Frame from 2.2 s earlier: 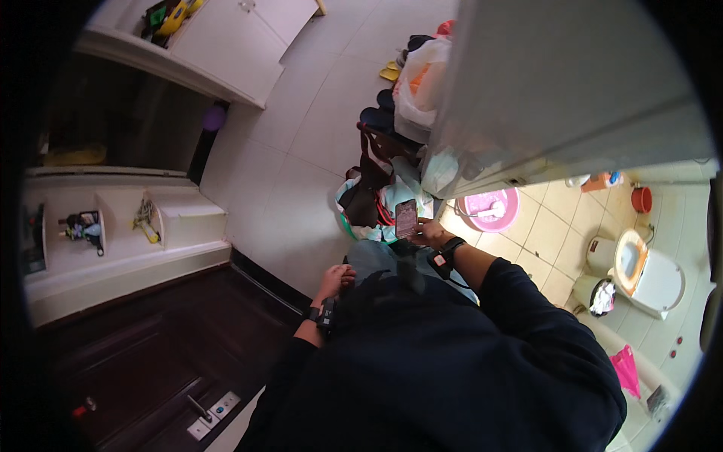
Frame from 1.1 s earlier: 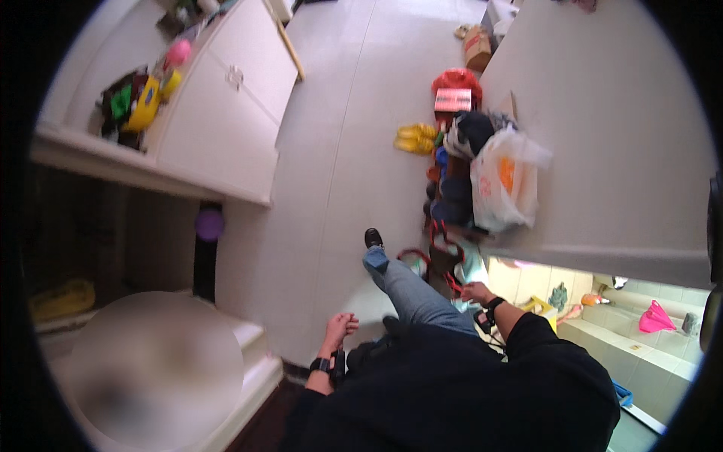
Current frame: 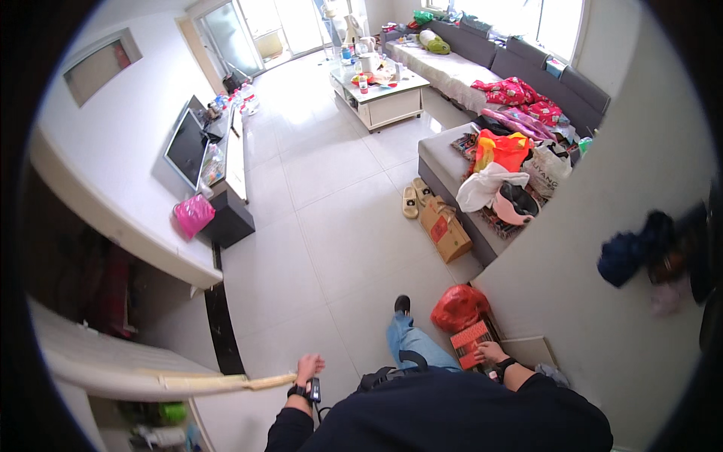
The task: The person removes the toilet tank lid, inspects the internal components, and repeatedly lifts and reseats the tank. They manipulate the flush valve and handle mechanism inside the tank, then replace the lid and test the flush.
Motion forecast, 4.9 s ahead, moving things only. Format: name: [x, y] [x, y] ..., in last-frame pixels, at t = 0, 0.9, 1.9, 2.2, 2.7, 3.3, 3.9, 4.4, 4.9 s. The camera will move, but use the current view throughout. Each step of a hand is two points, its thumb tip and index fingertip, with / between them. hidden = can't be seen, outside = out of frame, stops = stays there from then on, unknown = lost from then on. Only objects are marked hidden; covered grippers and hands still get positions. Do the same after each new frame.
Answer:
red-handled scissors: [386, 85] [386, 85] [386, 85] [390, 89] [393, 80] [396, 50] [392, 45] [391, 35] [402, 32]
pink plastic pouch: hidden [374, 55] [374, 55] [374, 55] [374, 55] [373, 58] [378, 48] [385, 29] [398, 26]
left hand: [317, 354]/[320, 357] [324, 144]/[325, 149] [394, 96]/[392, 97] [392, 99]/[392, 101] [400, 89]/[400, 90] [404, 57]/[403, 57] [398, 50]/[397, 51] [397, 41]/[390, 39] [404, 36]/[398, 35]
right hand: [478, 348]/[475, 346] [432, 156]/[432, 160] [435, 48]/[435, 51] [412, 48]/[411, 51] [388, 57]/[387, 59] [368, 57]/[365, 57] [373, 47]/[373, 47] [384, 27]/[383, 27] [395, 24]/[395, 24]

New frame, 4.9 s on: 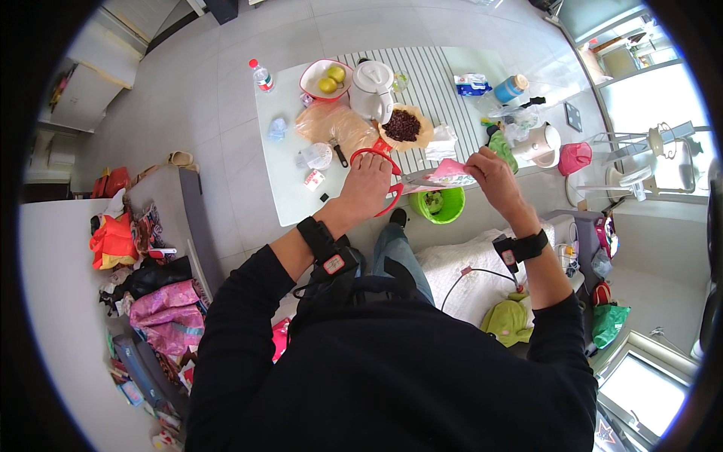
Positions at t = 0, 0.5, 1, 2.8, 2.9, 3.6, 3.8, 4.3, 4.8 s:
red-handled scissors: [399, 183] [398, 191] [403, 198] [295, 206] [295, 206] [295, 206] [295, 206] hidden hidden
pink plastic pouch: [445, 175] [437, 192] [436, 194] [376, 179] [374, 178] [226, 182] [168, 164] [119, 98] [92, 87]
left hand: [377, 187]/[383, 163] [378, 191]/[382, 173] [393, 206]/[388, 197] [301, 156]/[301, 154] [301, 156]/[300, 155] [228, 194]/[234, 175] [173, 176]/[175, 170] [120, 108]/[120, 109] [92, 92]/[91, 96]
right hand: [468, 169]/[471, 167] [461, 185]/[463, 184] [457, 189]/[459, 190] [405, 195]/[407, 195] [404, 195]/[405, 194] [237, 180]/[237, 177] [169, 157]/[171, 155] [118, 86]/[121, 85] [89, 83]/[91, 81]

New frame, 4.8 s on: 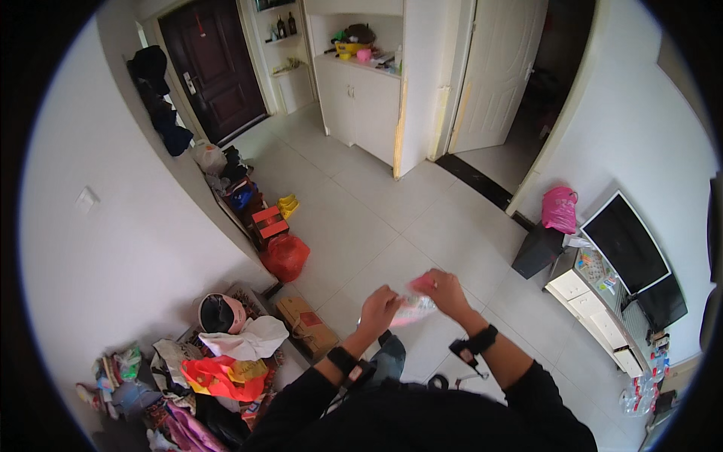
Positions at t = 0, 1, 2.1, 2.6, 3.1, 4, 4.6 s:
pink plastic pouch: [413, 304] [297, 96] [232, 93] [197, 110] [179, 140] [146, 194] [148, 222]
left hand: [402, 303]/[395, 304] [294, 96]/[292, 99] [228, 91]/[228, 95] [197, 110]/[196, 113] [187, 140]/[189, 137] [168, 173]/[168, 172] [166, 195]/[166, 194]
right hand: [417, 287]/[421, 282] [298, 90]/[299, 93] [230, 88]/[231, 89] [195, 103]/[196, 104] [176, 138]/[177, 138] [143, 190]/[143, 193] [144, 219]/[144, 220]

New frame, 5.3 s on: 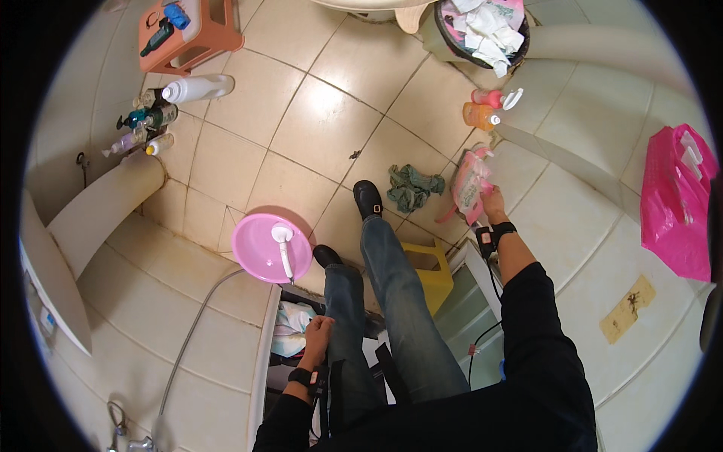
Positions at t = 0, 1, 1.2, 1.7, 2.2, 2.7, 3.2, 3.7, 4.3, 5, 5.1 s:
left hand: [329, 320]/[333, 323] [338, 354]/[334, 350] [338, 356]/[335, 352] [334, 357]/[331, 353] [321, 335]/[321, 333] [232, 218]/[239, 212] unknown
right hand: [481, 194]/[490, 187] [297, 241]/[303, 237] [287, 251]/[293, 246] [289, 247]/[292, 244] [343, 263]/[344, 257] unknown

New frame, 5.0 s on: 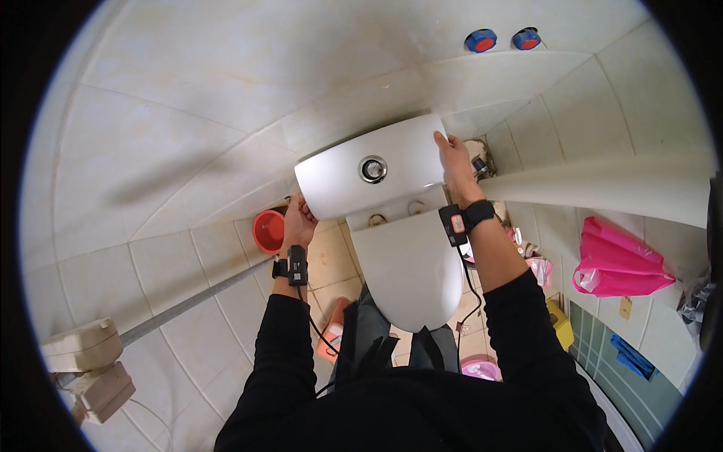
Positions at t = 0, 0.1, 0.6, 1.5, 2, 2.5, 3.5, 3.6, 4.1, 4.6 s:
white toilet tank lid: [373, 168] [371, 170] [391, 234] [405, 264] [404, 259] [404, 260] [403, 259] [404, 263] [409, 274] [405, 260]
left hand: [296, 191]/[303, 201] [293, 190]/[302, 200] [306, 241]/[320, 246] [345, 269]/[357, 277] [345, 265]/[355, 276] [342, 271]/[344, 269] [349, 264]/[355, 282] [349, 268]/[355, 288] [362, 277]/[361, 296] [347, 252]/[352, 269]
right hand: [435, 132]/[440, 136] [436, 134]/[441, 138] [478, 211]/[472, 201] [458, 242]/[455, 244] [455, 241]/[454, 244] [454, 246]/[466, 238] [452, 250]/[458, 238] [454, 250]/[458, 243] [453, 245]/[460, 258] [451, 219]/[461, 242]

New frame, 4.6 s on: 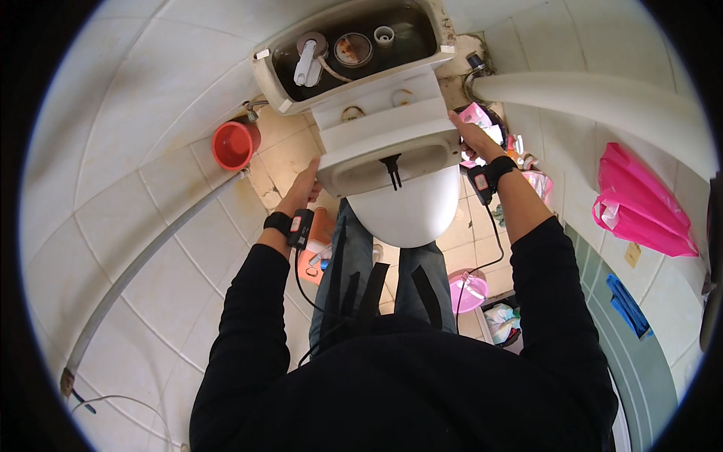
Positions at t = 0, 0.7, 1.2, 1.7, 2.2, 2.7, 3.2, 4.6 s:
left hand: [316, 155]/[323, 176] [326, 150]/[323, 162] [389, 203]/[397, 194] [382, 166]/[373, 154] [375, 157]/[367, 150] [377, 159]/[369, 156] [380, 155]/[370, 148] [374, 161]/[367, 156]
right hand: [449, 112]/[460, 142] [438, 122]/[448, 126] [391, 212]/[389, 200] [415, 198]/[414, 197] [423, 197]/[421, 196] stops

